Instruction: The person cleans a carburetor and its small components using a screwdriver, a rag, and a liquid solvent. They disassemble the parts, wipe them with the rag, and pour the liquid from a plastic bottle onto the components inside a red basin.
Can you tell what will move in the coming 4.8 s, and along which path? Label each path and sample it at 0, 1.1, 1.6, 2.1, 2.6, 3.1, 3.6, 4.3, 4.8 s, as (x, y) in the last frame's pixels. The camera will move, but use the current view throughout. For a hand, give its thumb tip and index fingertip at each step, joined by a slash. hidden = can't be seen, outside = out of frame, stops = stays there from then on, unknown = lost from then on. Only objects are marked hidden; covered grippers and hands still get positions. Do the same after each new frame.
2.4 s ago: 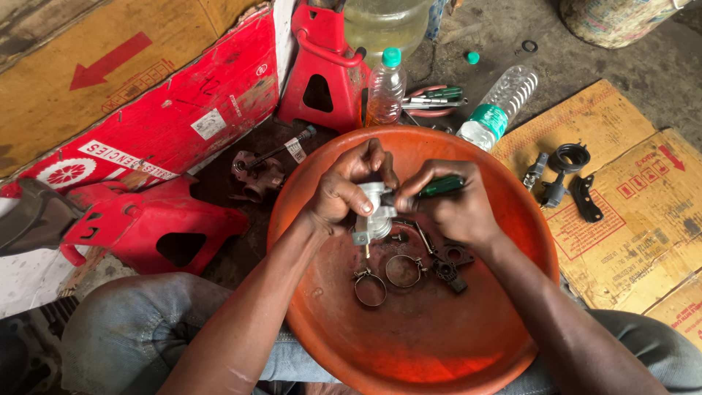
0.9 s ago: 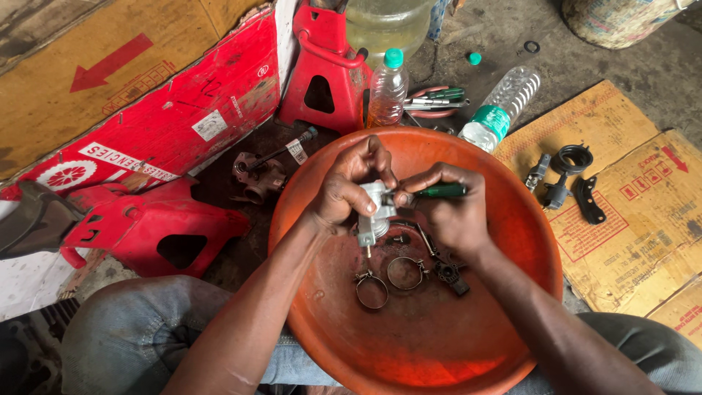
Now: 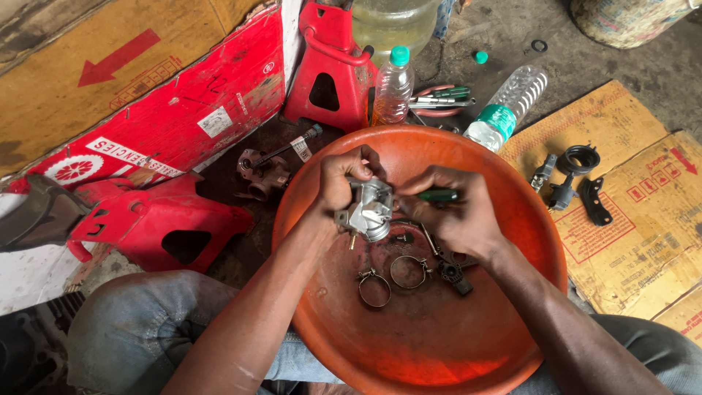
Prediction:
silver carburetor body: (371, 211) (375, 207) (379, 200) (382, 196) (392, 194) (391, 201) (386, 198) (367, 183) (375, 190)
green-handled screwdriver: (432, 195) (429, 195) (439, 187) (451, 177) (437, 194) (438, 190) (426, 193) (434, 188) (428, 190)
left hand: (360, 170)/(374, 163) (369, 170)/(376, 171) (361, 163)/(374, 173) (365, 160)/(377, 164) (393, 172)/(392, 164) (397, 175)/(393, 167) (395, 172)/(392, 170) (360, 160)/(369, 167) (374, 159)/(388, 172)
right hand: (405, 203)/(404, 197) (410, 198)/(408, 189) (415, 192)/(422, 186) (429, 181)/(436, 176) (421, 196)/(424, 191) (409, 203)/(418, 200) (405, 205)/(410, 200) (411, 194)/(415, 187) (405, 197)/(408, 188)

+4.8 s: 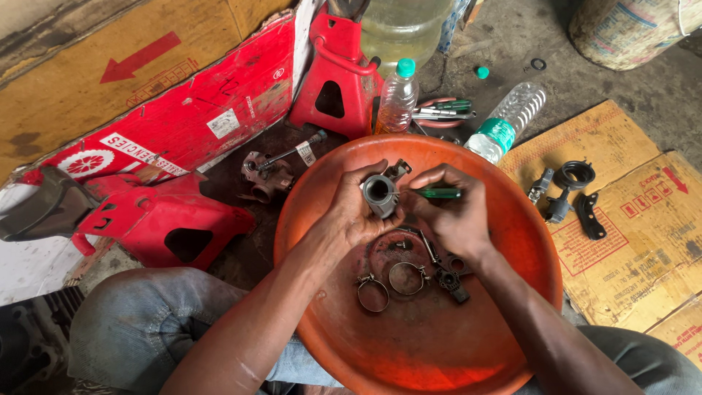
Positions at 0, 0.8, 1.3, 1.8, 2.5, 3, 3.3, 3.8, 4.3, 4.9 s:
green-handled screwdriver: (433, 193) (432, 181) (450, 180) (416, 212) (413, 220) (425, 202) (437, 197) (434, 202) (438, 203) (430, 205)
left hand: (381, 161)/(394, 175) (386, 170)/(403, 183) (374, 150)/(405, 190) (355, 153)/(387, 187) (357, 158)/(382, 188) (359, 157)/(393, 187) (358, 154)/(395, 186) (364, 154)/(395, 192) (368, 159)/(394, 195) (362, 155)/(393, 180)
right hand: (411, 199)/(414, 190) (409, 178)/(409, 169) (424, 185)/(427, 178) (401, 210)/(402, 201) (398, 215)/(395, 207) (411, 202)/(408, 192) (410, 201)/(412, 193) (408, 212)/(412, 204) (410, 213)/(411, 206) (401, 209)/(406, 205)

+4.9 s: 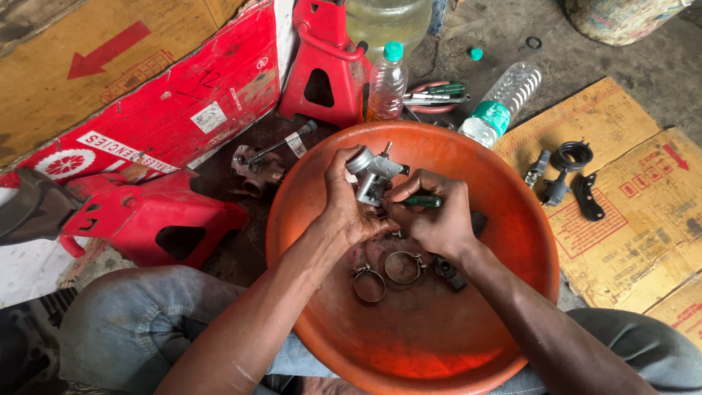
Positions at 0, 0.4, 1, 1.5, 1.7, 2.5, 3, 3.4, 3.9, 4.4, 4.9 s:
silver carburetor body: (372, 174) (373, 176) (375, 177) (355, 165) (352, 165) (358, 179) (392, 200) (414, 201) (409, 199) (398, 207) (381, 191)
green-handled screwdriver: (417, 201) (406, 204) (415, 197) (382, 263) stops
dark rag: (477, 222) (477, 222) (477, 222) (477, 222) (428, 203) (411, 191) (401, 179) (397, 174) (399, 177) (399, 191) (390, 204)
left hand: (351, 150)/(384, 175) (360, 149)/(393, 175) (358, 154)/(389, 175) (324, 135)/(368, 158) (331, 132)/(359, 148) (341, 149)/(367, 170) (380, 166)/(407, 194) (403, 168)/(429, 191) (396, 172)/(433, 191) (383, 170)/(426, 196) (362, 168)/(390, 189)
right hand: (392, 205)/(397, 200) (389, 214)/(388, 206) (388, 206)/(389, 200) (440, 252)/(420, 227) (429, 216)/(419, 195) (424, 170)/(408, 171) (401, 130)/(414, 178) (392, 128)/(397, 165) (408, 122)/(422, 166) (402, 193)/(396, 182) (402, 223)/(382, 197)

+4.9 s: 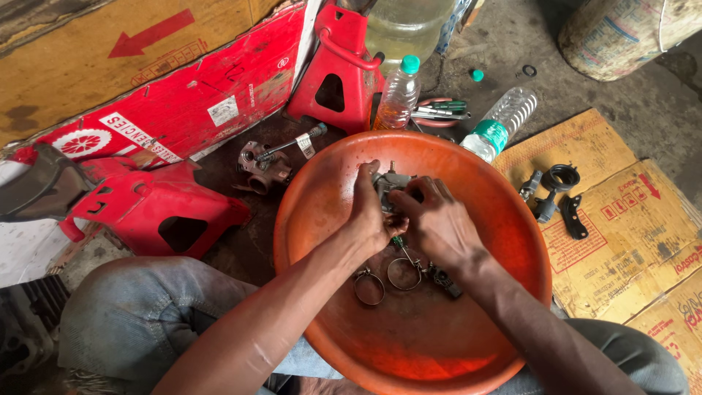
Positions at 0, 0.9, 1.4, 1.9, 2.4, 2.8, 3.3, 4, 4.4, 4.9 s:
dark rag: (412, 196) (409, 199) (409, 197) (414, 200) (416, 205) (421, 198) (408, 205) (424, 195) (411, 220) (408, 218)
left hand: (373, 165)/(398, 188) (386, 156)/(395, 178) (369, 153)/(399, 172) (380, 155)/(400, 179) (404, 169)/(405, 199) (393, 163)/(399, 187) (384, 161)/(394, 191) (386, 162)/(396, 171) (393, 164)/(402, 176) (400, 166)/(408, 182)
right hand: (411, 220)/(394, 194) (407, 223)/(407, 210) (400, 226)/(384, 201) (398, 206)/(394, 193) (410, 222)/(399, 194) (400, 213)/(402, 204) (396, 215)/(402, 197) (407, 203)/(406, 188) (407, 200)/(405, 184) (407, 189)/(399, 190)

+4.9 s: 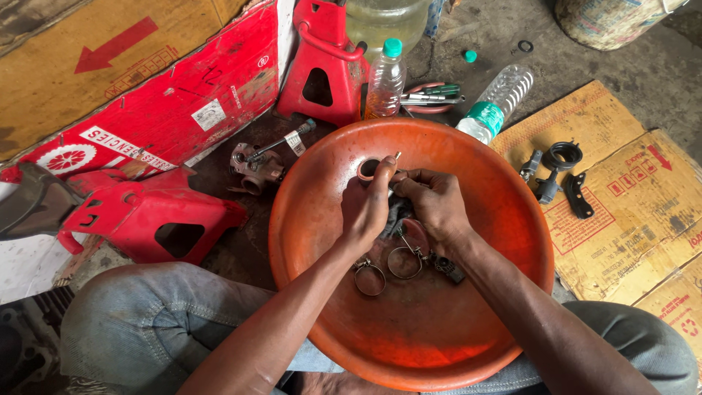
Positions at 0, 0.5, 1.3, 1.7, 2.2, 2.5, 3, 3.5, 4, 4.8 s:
silver carburetor body: (378, 176) (379, 175) (378, 172) (370, 180) (367, 174) (366, 171) (363, 167) (368, 173) (381, 192) (376, 182)
dark rag: (397, 215) (398, 212) (393, 204) (415, 185) (420, 170) (384, 196) (381, 208) (397, 192) (407, 180) (407, 208)
left hand: (390, 160)/(401, 176) (398, 162)/(403, 177) (362, 133)/(380, 164) (360, 150)/(379, 163) (347, 144)/(376, 154) (336, 143)/(378, 147) (327, 144)/(364, 150) (347, 143)/(373, 152) (386, 168)/(386, 175) (372, 159)/(377, 163)
right hand: (400, 183)/(391, 185) (399, 180)/(393, 181) (384, 202)/(375, 186) (407, 197)/(400, 176) (417, 187)/(417, 167) (382, 202)/(376, 183) (386, 202)/(378, 197) (403, 214)/(389, 197) (414, 180)/(410, 162) (411, 188)/(415, 186)

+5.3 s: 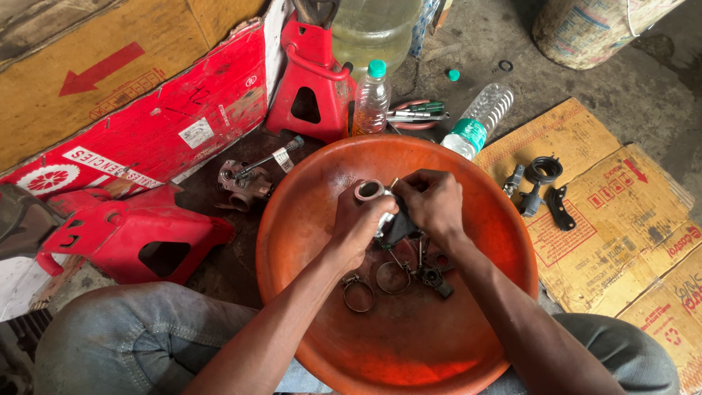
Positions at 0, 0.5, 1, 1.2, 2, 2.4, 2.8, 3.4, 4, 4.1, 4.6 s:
silver carburetor body: (376, 203) (382, 212) (366, 206) (366, 204) (361, 203) (363, 192) (376, 198) (380, 207) (380, 206) (378, 203) (366, 200)
dark rag: (403, 222) (429, 201) (396, 192) (394, 190) (392, 181) (395, 190) (390, 194) (407, 229) (401, 204) (396, 206) (380, 197)
left hand: (393, 204)/(387, 199) (383, 204)/(387, 198) (369, 185)/(368, 188) (364, 182)/(370, 187) (348, 182)/(376, 198) (354, 173)/(363, 180) (391, 218)/(387, 193) (402, 236)/(401, 217) (393, 217)/(388, 194) (391, 208)/(379, 196) (387, 220)/(369, 193)
right hand: (400, 183)/(405, 183) (436, 158)/(435, 166) (393, 204)/(392, 183) (393, 196)/(393, 177) (385, 185)/(390, 168) (403, 170)/(404, 163) (400, 206)/(384, 188) (388, 221)/(382, 211) (384, 207)/(379, 194) (381, 194)/(382, 185) (379, 205)/(374, 190)

